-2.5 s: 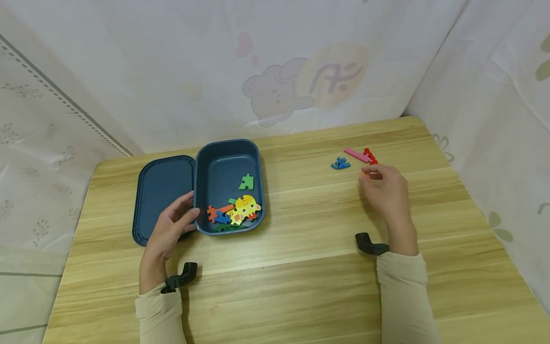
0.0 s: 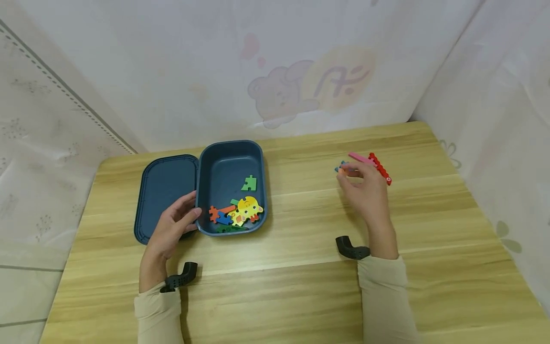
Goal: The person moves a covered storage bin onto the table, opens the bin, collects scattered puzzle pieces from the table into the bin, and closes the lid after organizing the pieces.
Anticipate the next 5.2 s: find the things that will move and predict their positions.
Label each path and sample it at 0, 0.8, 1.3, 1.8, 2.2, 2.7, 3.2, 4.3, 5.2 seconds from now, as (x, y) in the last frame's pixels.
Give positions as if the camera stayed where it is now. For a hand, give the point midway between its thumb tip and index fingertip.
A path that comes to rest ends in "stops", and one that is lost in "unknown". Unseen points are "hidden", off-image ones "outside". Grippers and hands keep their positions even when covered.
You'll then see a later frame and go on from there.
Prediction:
peach-orange puzzle piece: (343, 172) (328, 171) (315, 173) (304, 175) (296, 177) (285, 181) (281, 182) (262, 190) (255, 196)
right hand: (348, 172) (333, 170) (320, 173) (309, 177) (302, 178) (289, 183) (286, 185) (268, 193) (260, 200)

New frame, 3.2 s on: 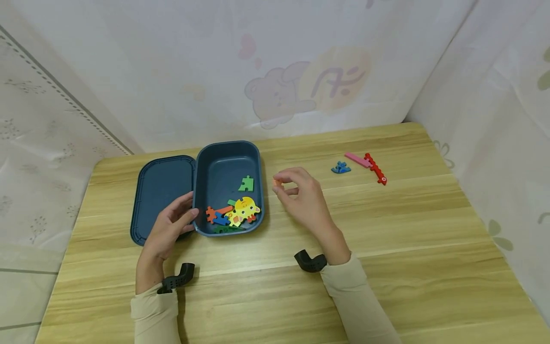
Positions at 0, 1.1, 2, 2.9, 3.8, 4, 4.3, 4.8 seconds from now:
peach-orange puzzle piece: (278, 183) (259, 190) (252, 197) (249, 199) (243, 204) stops
right hand: (283, 185) (266, 194) (257, 200) (256, 203) (264, 196) (264, 195) (269, 191) (290, 177)

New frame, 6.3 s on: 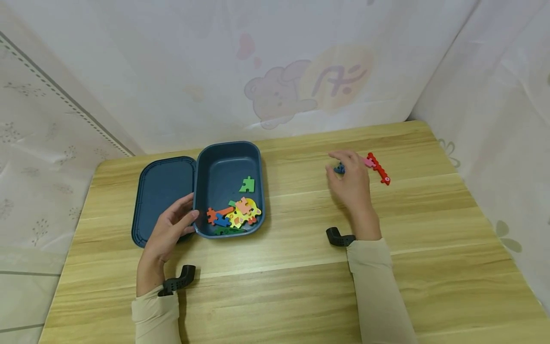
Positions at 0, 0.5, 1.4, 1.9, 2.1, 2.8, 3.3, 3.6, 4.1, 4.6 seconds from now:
right hand: (339, 161) (342, 163) (344, 167) (348, 169) (348, 169) (349, 169) (348, 169) (349, 168) stops

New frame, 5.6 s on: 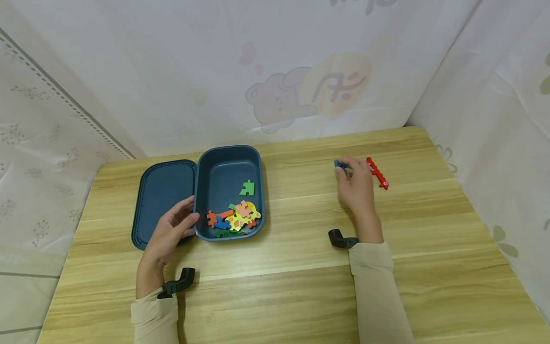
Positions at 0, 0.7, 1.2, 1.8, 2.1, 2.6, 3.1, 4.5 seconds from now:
blue puzzle piece: (341, 164) (333, 164) (326, 165) (318, 167) (312, 169) (302, 170) (295, 172) (281, 175)
right hand: (348, 165) (340, 163) (332, 165) (324, 169) (318, 170) (308, 171) (301, 173) (287, 177)

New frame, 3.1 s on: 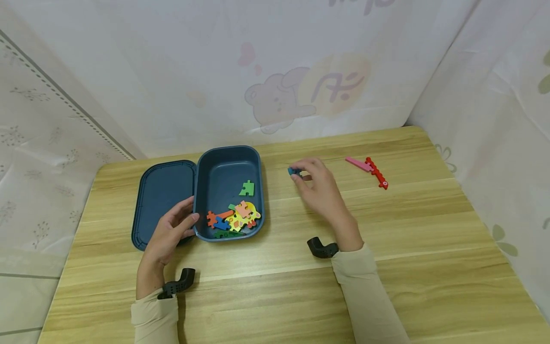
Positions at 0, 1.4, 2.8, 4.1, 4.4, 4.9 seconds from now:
blue puzzle piece: (295, 172) (281, 175) (269, 179) (259, 188) (256, 191) (250, 196)
right hand: (301, 173) (287, 177) (275, 182) (264, 192) (260, 194) (255, 201)

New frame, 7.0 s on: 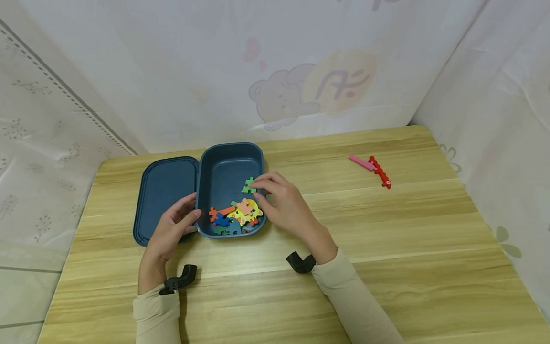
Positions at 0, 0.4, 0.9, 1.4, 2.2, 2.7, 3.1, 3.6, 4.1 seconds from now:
right hand: (261, 194) (264, 190) (270, 186) (276, 181) (308, 166) (348, 159) (367, 159) (365, 163) (366, 164)

